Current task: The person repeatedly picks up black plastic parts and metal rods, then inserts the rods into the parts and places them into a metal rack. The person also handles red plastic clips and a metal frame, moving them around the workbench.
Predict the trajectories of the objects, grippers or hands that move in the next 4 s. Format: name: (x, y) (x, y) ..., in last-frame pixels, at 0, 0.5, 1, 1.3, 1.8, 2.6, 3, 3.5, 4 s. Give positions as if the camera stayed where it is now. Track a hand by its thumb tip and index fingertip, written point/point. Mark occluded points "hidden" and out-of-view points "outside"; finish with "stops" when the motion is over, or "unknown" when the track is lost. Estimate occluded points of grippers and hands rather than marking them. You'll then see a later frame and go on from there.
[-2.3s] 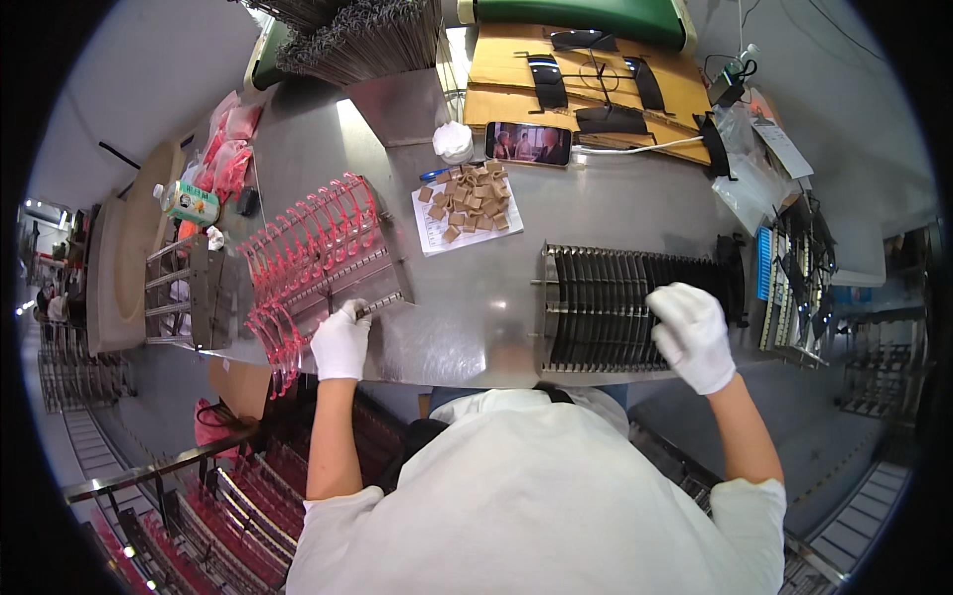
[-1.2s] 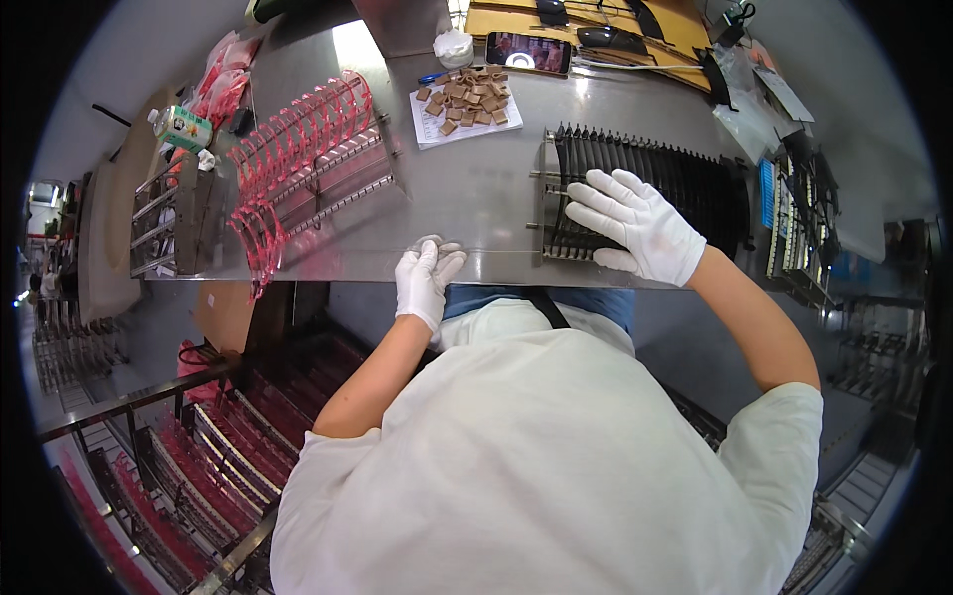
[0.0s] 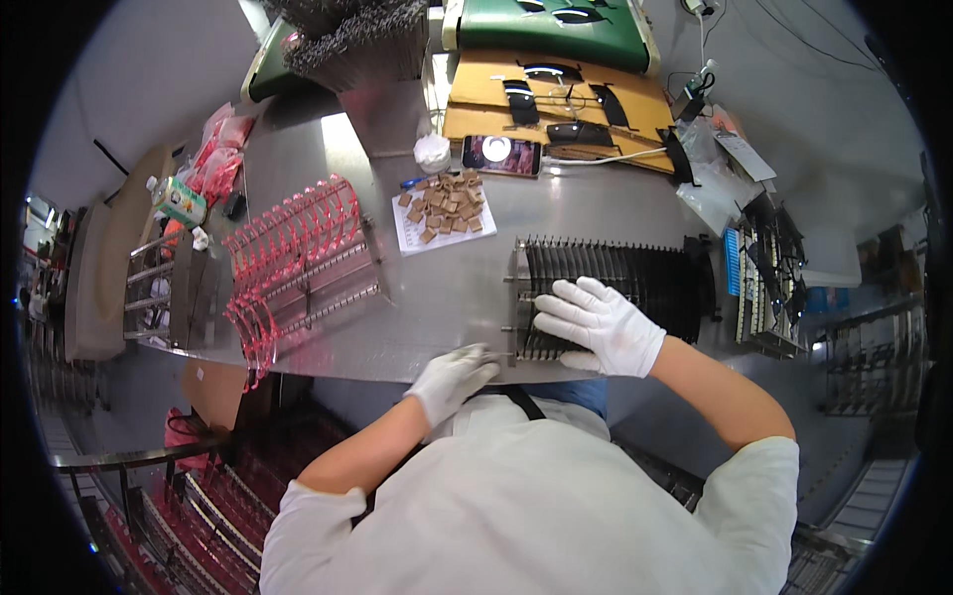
thin metal rod: (514, 354) (472, 339) hidden hidden hidden hidden hidden hidden hidden
metal rack filled with black lenses: (608, 302) (591, 294) (588, 297) (584, 303) (627, 256) (601, 295) (595, 288) stops
small brown tag: hidden hidden hidden hidden hidden (495, 253) (569, 281) (559, 287) hidden
left hand: (490, 368)/(487, 354) (443, 344)/(438, 322) (489, 361)/(470, 357) (487, 358)/(474, 358) (511, 333)/(481, 349) (493, 260)/(497, 244) (561, 289)/(567, 268) (557, 292)/(563, 277) (557, 294)/(552, 279)
right hand: (570, 358)/(544, 317) (597, 339)/(580, 288) (649, 355)/(647, 309) (598, 405)/(595, 397) (670, 304)/(664, 263) (574, 278)/(577, 278) (604, 293)/(611, 263) (586, 297)/(596, 271) (549, 270)/(563, 270)

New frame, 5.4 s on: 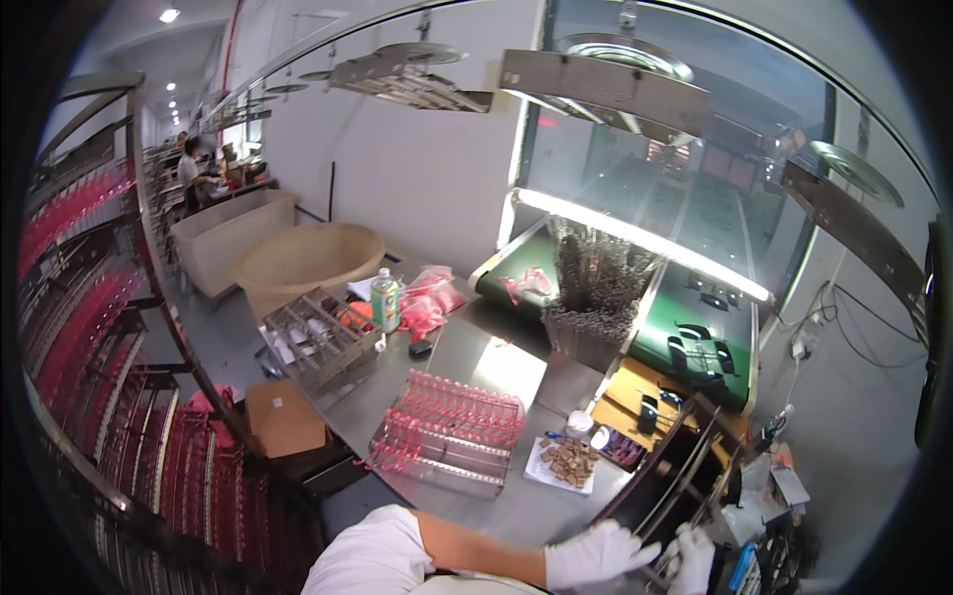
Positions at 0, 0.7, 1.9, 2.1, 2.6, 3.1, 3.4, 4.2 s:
metal rack filled with black lenses: (673, 491) (540, 343) (637, 114) (657, 124) (700, 159) hidden hidden hidden
empty slotted metal rack: (603, 97) (597, 87) (819, 354) (820, 406) (775, 501) (711, 552) outside outside
left hand: (625, 561)/(649, 547) (475, 445)/(502, 393) (602, 136)/(627, 93) (624, 137)/(644, 97) (669, 171)/(699, 100) (666, 538)/(715, 521) outside/(699, 592) outside
right hand: (685, 523)/(679, 535) (648, 107)/(659, 61) (860, 458)/(903, 410) (844, 509)/(893, 460) (806, 585)/(855, 537) unknown

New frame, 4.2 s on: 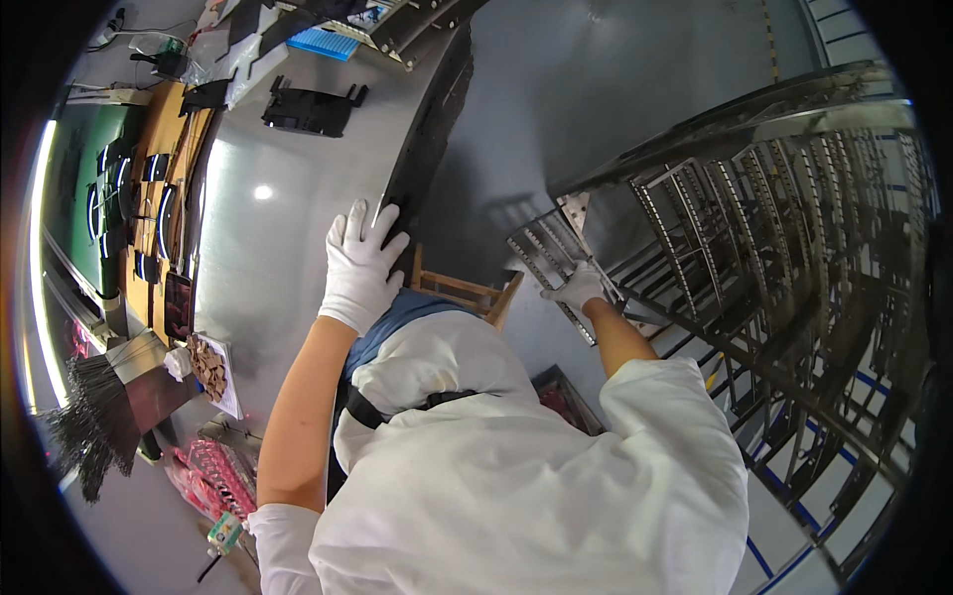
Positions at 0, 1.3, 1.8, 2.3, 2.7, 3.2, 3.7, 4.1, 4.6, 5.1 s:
empty slotted metal rack: hidden (675, 220) (599, 248) (237, 258) (259, 313) (286, 298) (278, 301) stops
pink plastic sprue: (181, 463) (181, 463) (181, 463) (181, 463) (181, 463) (181, 463) (196, 459) (198, 509) (140, 509) (156, 520)
clear pink lens: hidden hidden (169, 453) (169, 453) (169, 453) (169, 453) (170, 460) (151, 506) (96, 488) (113, 500)
clear pink lens: hidden hidden (198, 475) (198, 475) (198, 475) (198, 475) (205, 476) (194, 542) (150, 553) (159, 554)
left hand: (398, 275)/(403, 237) (414, 271)/(415, 238) (425, 275)/(434, 249) (309, 377)/(214, 321) (311, 361)/(272, 315) (198, 461)/(195, 456) (201, 470)/(199, 470) (201, 541)/(191, 531) (169, 538)/(157, 538) (183, 545)/(172, 556)
right hand: (546, 297)/(580, 265) (654, 246)/(681, 217) (592, 267)/(597, 274) (271, 293)/(272, 257) (264, 336)/(264, 332) (259, 289)/(251, 272) (254, 298)/(247, 286) (201, 390)/(174, 387) (112, 477)/(109, 471) (137, 480)/(135, 480)

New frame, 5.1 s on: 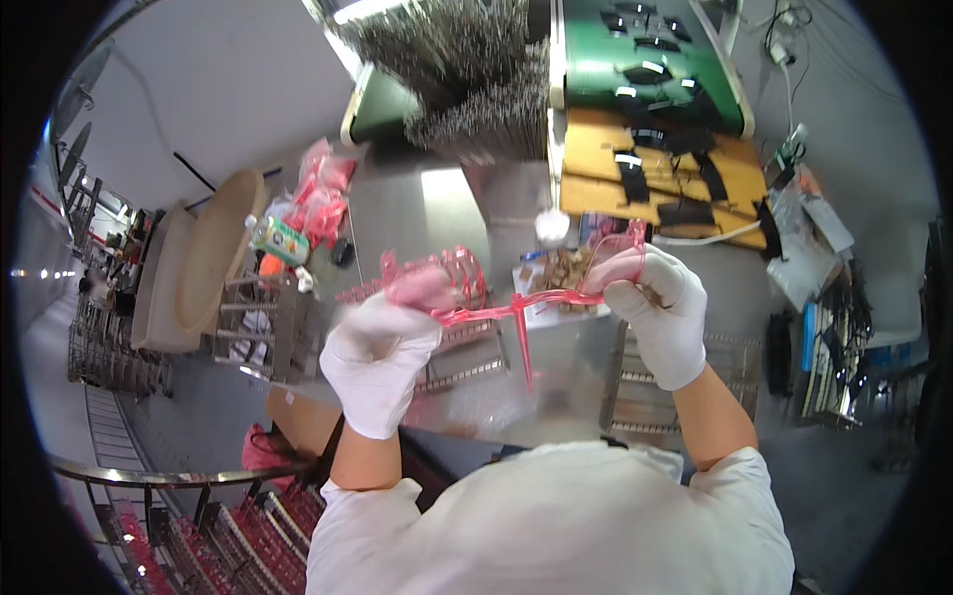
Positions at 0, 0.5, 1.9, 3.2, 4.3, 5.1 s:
pink plastic sprue: (520, 306) (554, 426) (515, 344) (528, 434) (538, 442) (537, 446)
clear pink lens: (618, 256) (596, 383) (565, 376) (572, 385) (585, 402) (559, 406)
clear pink lens: (417, 283) (503, 404) (540, 280) (473, 396) (474, 392) (462, 406)
left hand: (442, 334)/(408, 308) (511, 424)/(507, 407) (487, 387)/(506, 377) (467, 406)/(473, 431) (475, 406)/(483, 422) (475, 390)/(480, 400)
right hand: (596, 287)/(594, 281) (608, 400)/(602, 411) (548, 414)/(543, 376) (592, 431)/(582, 433) (600, 459)/(586, 440) (587, 434)/(589, 429)

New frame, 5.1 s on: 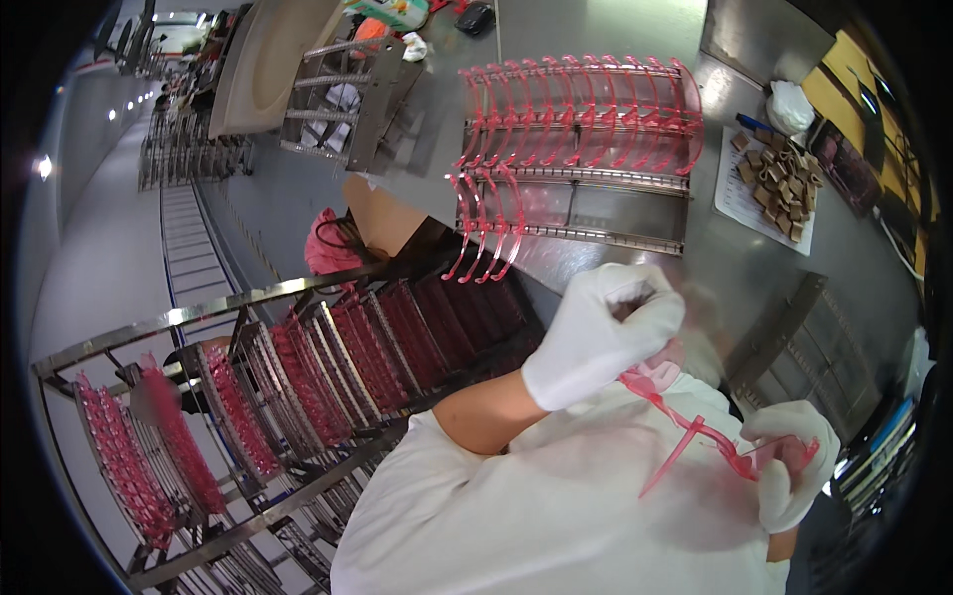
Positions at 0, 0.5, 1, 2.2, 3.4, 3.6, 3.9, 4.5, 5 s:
pink plastic sprue: (695, 427) (716, 343) (718, 333) (458, 217) (484, 326) (463, 224) (108, 138) hidden hidden
clear pink lens: (783, 454) (810, 352) (804, 344) (635, 374) (526, 221) (526, 221) (526, 221) (526, 221) hidden
clear pink lens: (655, 361) (686, 291) (685, 279) (386, 223) (577, 323) (589, 323) (589, 229) (565, 230) hidden
left hand: (663, 309)/(665, 330) (674, 228)/(674, 245) (669, 259)/(665, 261) (489, 251)/(510, 255) (482, 328)/(487, 314) (434, 236)/(470, 257) (145, 138)/(126, 149) (492, 178)/(437, 106) (472, 125)/(429, 63)
right hand: (757, 456)/(758, 441) (856, 320)/(800, 327) (853, 312)/(797, 310) (618, 300)/(600, 271) (546, 227)/(533, 231) (557, 268)/(525, 232) (572, 235)/(563, 210) (557, 211)/(570, 218) (501, 262)/(493, 230)

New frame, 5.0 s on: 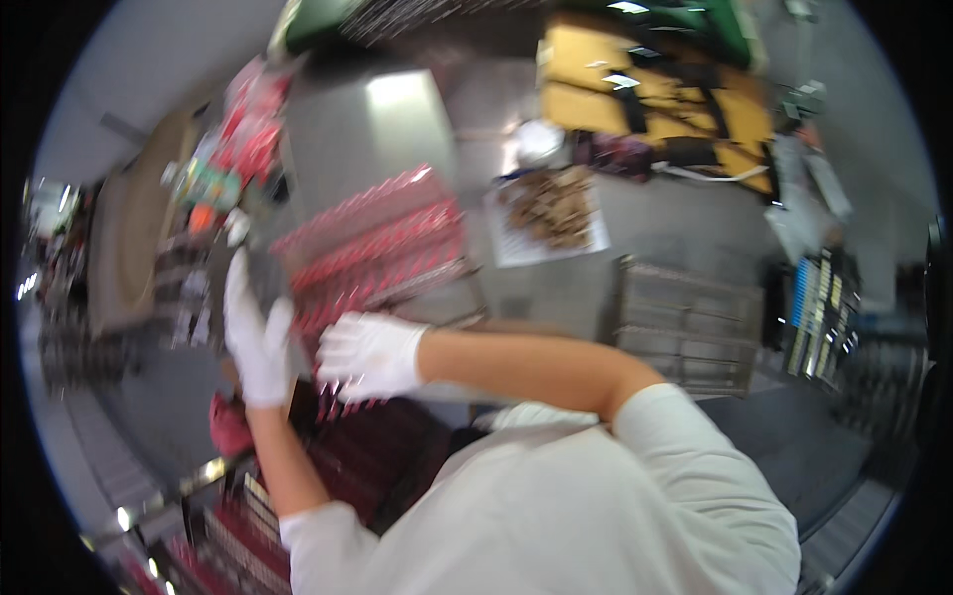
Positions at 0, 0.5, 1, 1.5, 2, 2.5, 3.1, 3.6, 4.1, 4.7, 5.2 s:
black wheel-shaped sprue with lenses: hidden (685, 29) (670, 33) (714, 45) (830, 263) (684, 225) (721, 254) (761, 243) (567, 287) (537, 284) (655, 385)
curved black lens: hidden hidden hidden hidden (757, 348) (702, 316) (726, 297) (703, 356) (671, 312) (633, 292) hidden
left hand: (282, 299)/(241, 258) (646, 337)/(668, 312) (639, 340)/(652, 324) (642, 337)/(655, 320) (716, 312)/(727, 270) (691, 213)/(698, 185) (697, 203)/(717, 184) (739, 305)/(777, 252) (594, 340)/(549, 163) (592, 335)/(532, 167) (606, 371)/(683, 308)
right hand: (347, 392)/(332, 370) (685, 130)/(682, 109) (685, 85)/(679, 72) (733, 116)/(717, 79) (761, 350)/(773, 316) (869, 378)/(904, 371) (718, 315)/(742, 258) (663, 325)/(670, 266) (678, 317)/(665, 271) (621, 294)/(626, 275) (671, 353)/(650, 307)

